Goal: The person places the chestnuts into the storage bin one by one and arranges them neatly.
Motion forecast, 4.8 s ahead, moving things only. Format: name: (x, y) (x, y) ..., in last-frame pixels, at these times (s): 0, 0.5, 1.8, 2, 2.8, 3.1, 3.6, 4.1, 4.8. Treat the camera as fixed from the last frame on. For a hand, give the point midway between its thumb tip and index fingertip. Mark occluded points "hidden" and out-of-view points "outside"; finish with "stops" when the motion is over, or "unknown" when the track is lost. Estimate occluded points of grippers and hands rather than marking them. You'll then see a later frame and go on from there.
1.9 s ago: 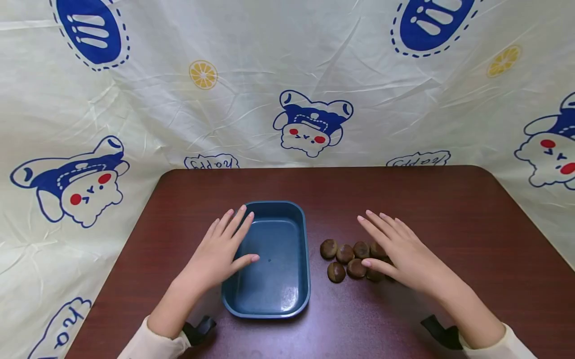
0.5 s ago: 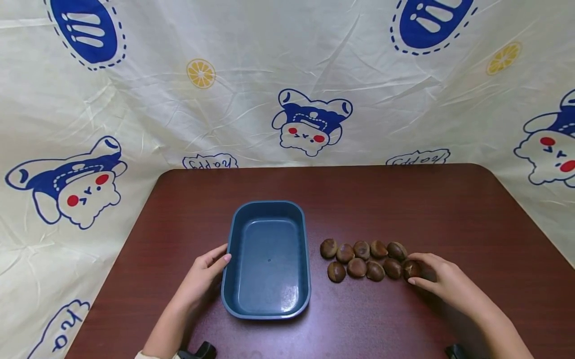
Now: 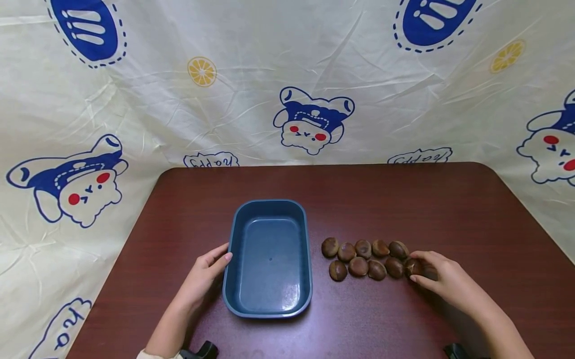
brown chestnut: (412, 267) (407, 254) (282, 243) (264, 253) (247, 288) (247, 289) (245, 294) stops
right hand: (416, 263) (412, 251) (289, 245) (272, 254) (257, 289) (257, 290) (255, 286) (258, 267) (321, 236)

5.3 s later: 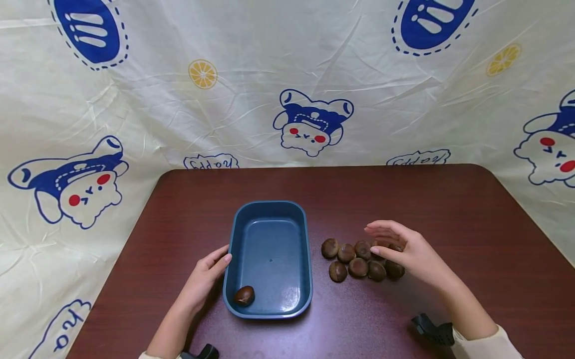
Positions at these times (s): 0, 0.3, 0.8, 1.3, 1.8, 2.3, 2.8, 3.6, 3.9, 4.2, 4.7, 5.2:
brown chestnut: (394, 268) (394, 268) (393, 266) (394, 266) (392, 256) (366, 242) (328, 240) (269, 252) (256, 257) (249, 262) (247, 269) (246, 274)
right hand: (378, 236) (398, 246) (399, 261) (399, 263) (397, 254) (373, 240) (335, 239) (277, 252) (264, 256) (257, 262) (255, 268) (255, 273)

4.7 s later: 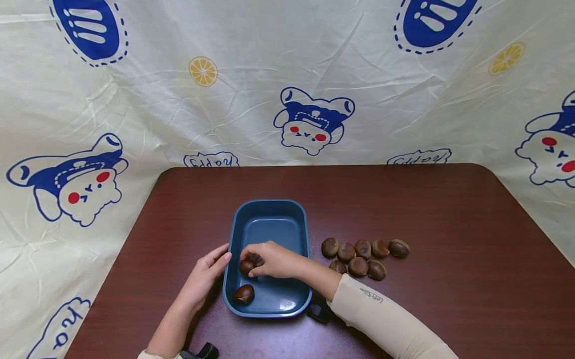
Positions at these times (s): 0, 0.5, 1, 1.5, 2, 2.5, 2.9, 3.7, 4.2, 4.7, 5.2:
right hand: (255, 266) (255, 272) (254, 271) (255, 253) (283, 233) (330, 230) (364, 242) (380, 264) (379, 268) (380, 266) (383, 259)

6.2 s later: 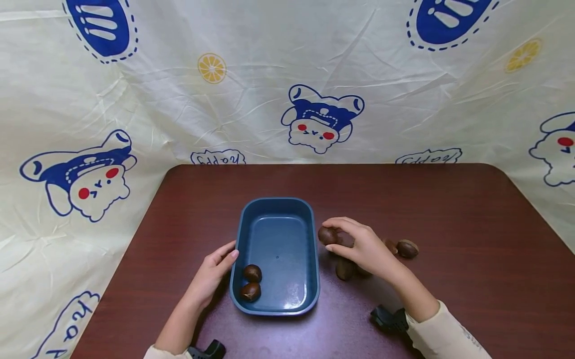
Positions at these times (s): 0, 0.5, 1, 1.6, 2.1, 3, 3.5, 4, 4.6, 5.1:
brown chestnut: (327, 235) (288, 236) (261, 243) (254, 254) (255, 257) stops
right hand: (334, 236) (294, 237) (268, 243) (261, 253) (262, 258) (261, 246) (268, 235) (303, 227) (349, 237) (371, 255)

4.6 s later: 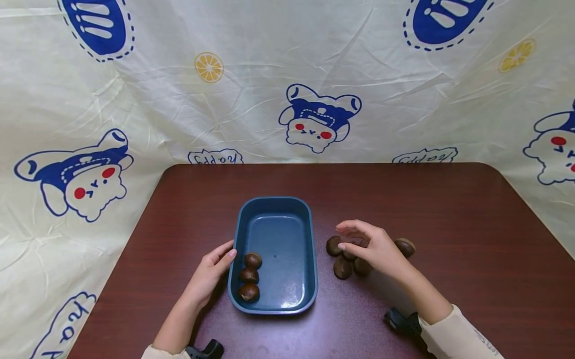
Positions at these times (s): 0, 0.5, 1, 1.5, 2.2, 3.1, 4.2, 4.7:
brown chestnut: (363, 266) (363, 266) (363, 266) (362, 266) (360, 254) (322, 232) (258, 237) (256, 242)
right hand: (347, 236) (368, 253) (368, 262) (368, 264) (368, 252) (329, 232) (266, 236) (265, 242)

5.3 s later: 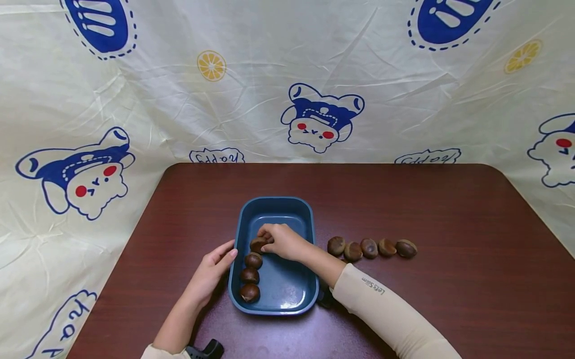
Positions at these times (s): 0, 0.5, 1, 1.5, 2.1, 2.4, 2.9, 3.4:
right hand: (269, 242) (268, 244) (269, 240) (269, 231) (279, 224) (294, 222) (326, 227) (346, 246)

